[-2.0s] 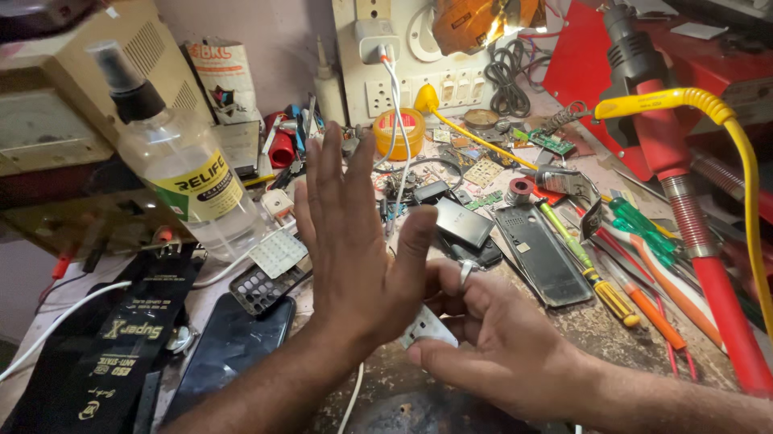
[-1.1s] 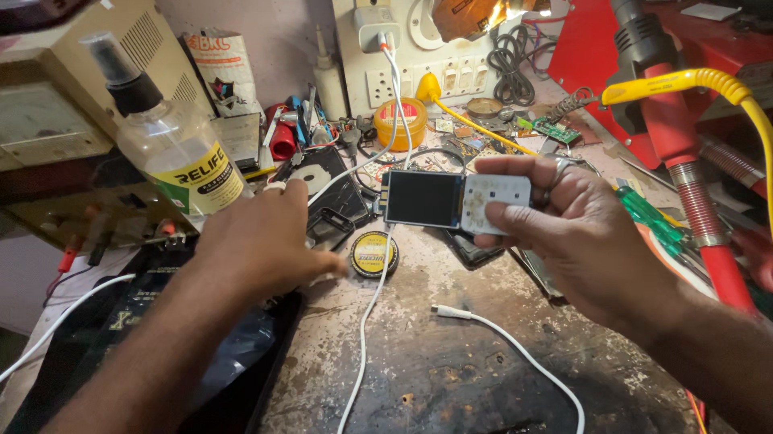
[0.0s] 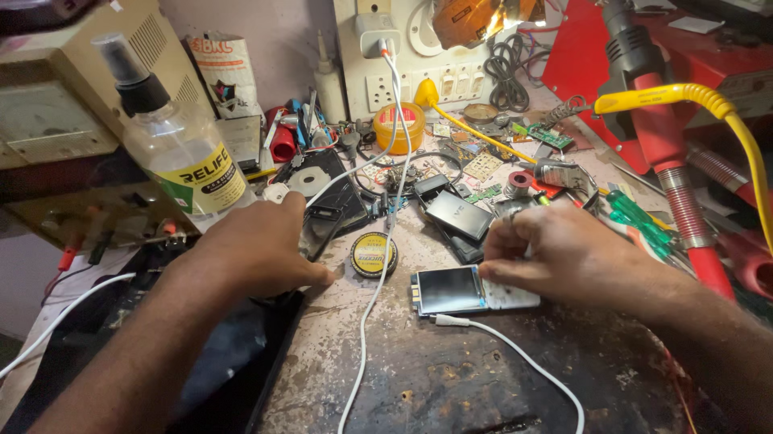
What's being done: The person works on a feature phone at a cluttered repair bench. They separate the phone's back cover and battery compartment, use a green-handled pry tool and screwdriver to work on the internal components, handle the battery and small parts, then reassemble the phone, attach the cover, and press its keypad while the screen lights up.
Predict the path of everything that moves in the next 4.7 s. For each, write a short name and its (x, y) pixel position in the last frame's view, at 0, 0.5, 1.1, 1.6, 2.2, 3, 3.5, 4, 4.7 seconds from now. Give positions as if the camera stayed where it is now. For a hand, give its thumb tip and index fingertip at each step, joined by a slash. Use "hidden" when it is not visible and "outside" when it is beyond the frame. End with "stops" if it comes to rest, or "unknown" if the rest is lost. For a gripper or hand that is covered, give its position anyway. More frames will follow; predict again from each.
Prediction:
black phone front housing: (314, 233) (393, 205) (437, 218) (429, 220) (440, 220) (435, 196) (411, 186) (402, 193) (436, 190)
rubber phone keypad: hidden (386, 231) (447, 253) (479, 215) (447, 261) (456, 235) (442, 216) (445, 228) (450, 236)
left hand: (324, 283)/(288, 218) (442, 242)/(386, 183) (407, 211)/(430, 208) (400, 207)/(422, 204) (415, 215)/(432, 205) (437, 238)/(426, 210) (420, 209)/(420, 201) (417, 218)/(397, 174) (408, 205)/(420, 184)
right hand: (475, 275)/(481, 262) (457, 262)/(447, 222) (442, 276)/(459, 222) (492, 222)/(514, 171) (464, 249)/(465, 233) (470, 218)/(463, 190) (464, 255)/(455, 244) (462, 259)/(460, 235) (489, 221)/(459, 213)

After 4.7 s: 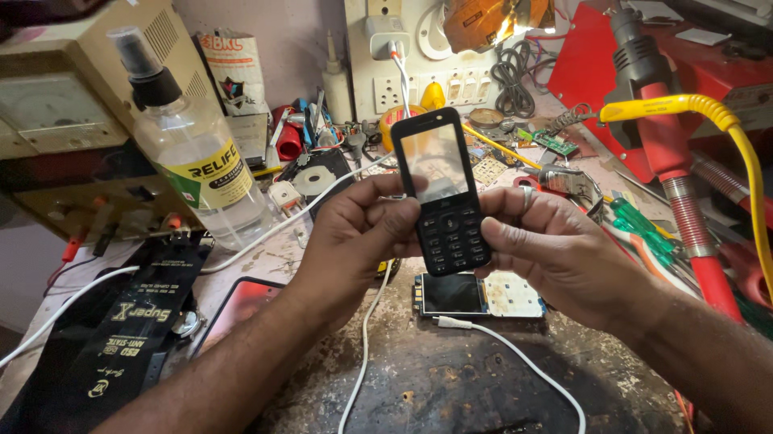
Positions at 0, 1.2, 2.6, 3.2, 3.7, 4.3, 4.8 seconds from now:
phone circuit board with screen: (479, 295) (479, 295) (494, 216) (499, 209) (449, 238) (462, 281) (464, 269)
black phone front housing: (441, 193) (448, 200) (393, 234) (434, 294) (424, 339) stops
rubber phone keypad: (453, 239) (458, 236) (412, 264) (431, 323) (425, 341) stops
left hand: (411, 206)/(425, 186) (436, 215)/(439, 187) (417, 207)/(403, 212) (456, 262)/(420, 222) (460, 259)/(449, 223) (478, 283)/(481, 247) (480, 294)/(490, 256)
right hand: (492, 225)/(462, 217) (477, 224)/(470, 218) (490, 221)/(484, 196) (529, 174)/(499, 180) (478, 221)/(466, 217) (405, 199)/(417, 123) (500, 84)/(522, 66)

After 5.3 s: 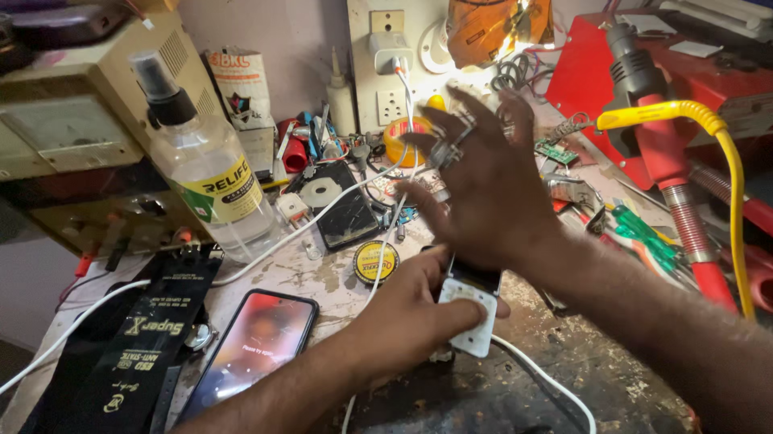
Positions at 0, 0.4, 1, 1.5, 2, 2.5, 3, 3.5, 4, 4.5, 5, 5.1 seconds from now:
phone circuit board with screen: (471, 292) (473, 308) (473, 302) (467, 274) (462, 281) (455, 278) (469, 284) (468, 279) (448, 266) (463, 289) (462, 276) (465, 289)
left hand: (480, 312)/(494, 271) (488, 309)/(503, 281) (488, 306)/(504, 278) (477, 299)/(490, 265) (471, 296)/(483, 268) (468, 286)/(481, 260) (477, 307)/(487, 273) (475, 303)/(488, 264) (455, 291)/(469, 261) (475, 310)/(485, 276) (468, 304)/(481, 265) (474, 307)/(487, 269)
right hand: (399, 195)/(410, 142) (395, 204)/(404, 140) (393, 200)/(396, 138) (483, 126)/(509, 81) (438, 190)/(441, 149) (441, 177)/(435, 137) (446, 157)/(439, 118) (458, 129)/(446, 84) (448, 158)/(432, 130) (419, 153)/(409, 129) (491, 107)/(484, 70) (448, 139)/(437, 117)

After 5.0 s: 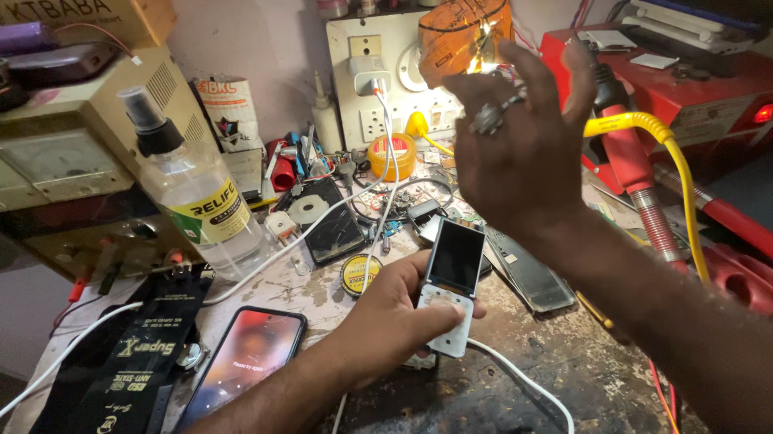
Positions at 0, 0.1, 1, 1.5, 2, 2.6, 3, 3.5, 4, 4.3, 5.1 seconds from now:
phone circuit board with screen: (451, 286) (454, 298) (444, 277) (447, 283) (439, 273) (436, 276) (434, 277) (443, 282) (450, 288) (449, 310) (401, 220)
left hand: (456, 312)/(468, 274) (463, 315)/(474, 277) (453, 303)/(464, 268) (454, 309)/(465, 272) (448, 296)/(457, 262) (449, 299)/(457, 263) (448, 299)/(455, 266) (452, 302)/(465, 270) (455, 310)/(470, 275) (462, 313)/(468, 294) (400, 231)/(402, 217)
right hand: (468, 122)/(458, 88) (428, 154)/(416, 134) (490, 125)/(486, 104) (482, 119)/(475, 102) (459, 195)/(445, 180) (441, 231)/(439, 208) (449, 224)/(444, 205) (458, 139)/(465, 121) (483, 116)/(490, 105) (410, 208)/(408, 186) (427, 228)/(422, 219)

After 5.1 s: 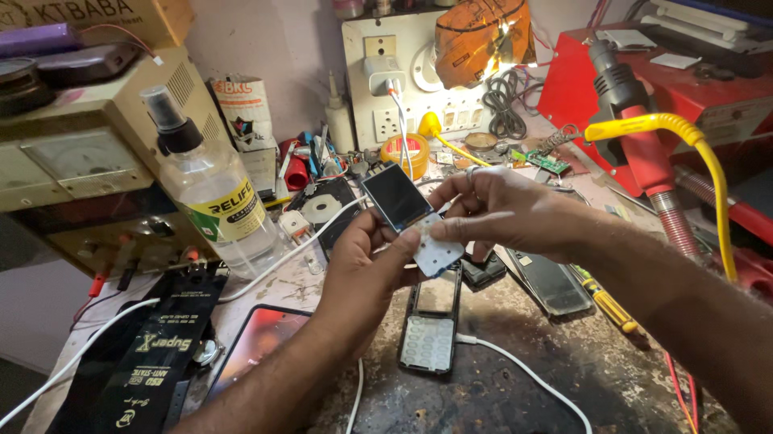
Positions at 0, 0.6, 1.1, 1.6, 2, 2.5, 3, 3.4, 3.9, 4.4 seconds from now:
phone circuit board with screen: (413, 221) (461, 272) (435, 234) (444, 173) (465, 167) (486, 152) (461, 184) (440, 200) (413, 221) (399, 214)
black phone front housing: (431, 318) (431, 318) (431, 318) (431, 318) (442, 301) (422, 259) (428, 264) (428, 261) (407, 234) (397, 222)
rubber phone keypad: (428, 342) (428, 342) (428, 342) (428, 342) (441, 330) (415, 288) (425, 291) (426, 290) hidden hidden
left hand: (412, 231)/(413, 217) (464, 290)/(460, 270) (434, 254)/(424, 227) (439, 261)/(395, 233) (478, 342)/(412, 281) (444, 262)/(410, 245) (428, 272)/(428, 239) (430, 270)/(429, 239) (407, 236)/(404, 210) (359, 209)/(383, 190)
right hand: (440, 228)/(434, 219) (440, 175)/(424, 147) (463, 166)/(484, 128) (468, 172)/(457, 175) (482, 157)/(487, 148) (515, 118)/(515, 100) (473, 168)/(481, 144) (449, 186)/(465, 172) (439, 257)/(410, 229) (417, 275)/(390, 240)

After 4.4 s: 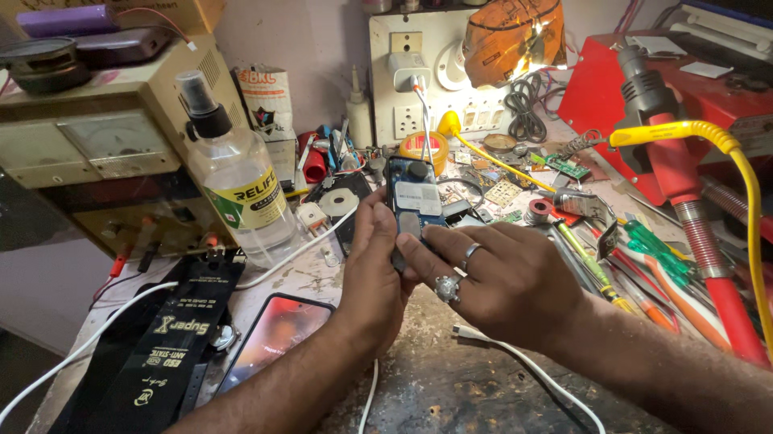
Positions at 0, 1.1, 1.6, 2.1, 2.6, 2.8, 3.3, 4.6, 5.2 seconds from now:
phone circuit board with screen: (415, 211) (398, 229) (386, 245) (385, 254) (387, 245) (388, 236) (385, 206) (322, 98) (366, 127)
black phone front housing: (413, 219) (401, 233) (386, 250) (386, 257) (387, 248) (388, 239) (386, 212) (306, 113) (340, 145)
left hand: (374, 204)/(398, 187) (377, 207)/(379, 166) (383, 201)/(375, 184) (376, 202)/(370, 191) (388, 194)/(376, 178) (391, 201)/(375, 172) (390, 166)/(368, 124) (287, 54)/(262, 45) (343, 93)/(328, 76)
right hand: (432, 273)/(407, 237) (417, 300)/(398, 266) (411, 317)/(390, 286) (407, 336)/(385, 301) (412, 317)/(393, 290) (417, 305)/(400, 278) (407, 287)/(411, 190) outside outside

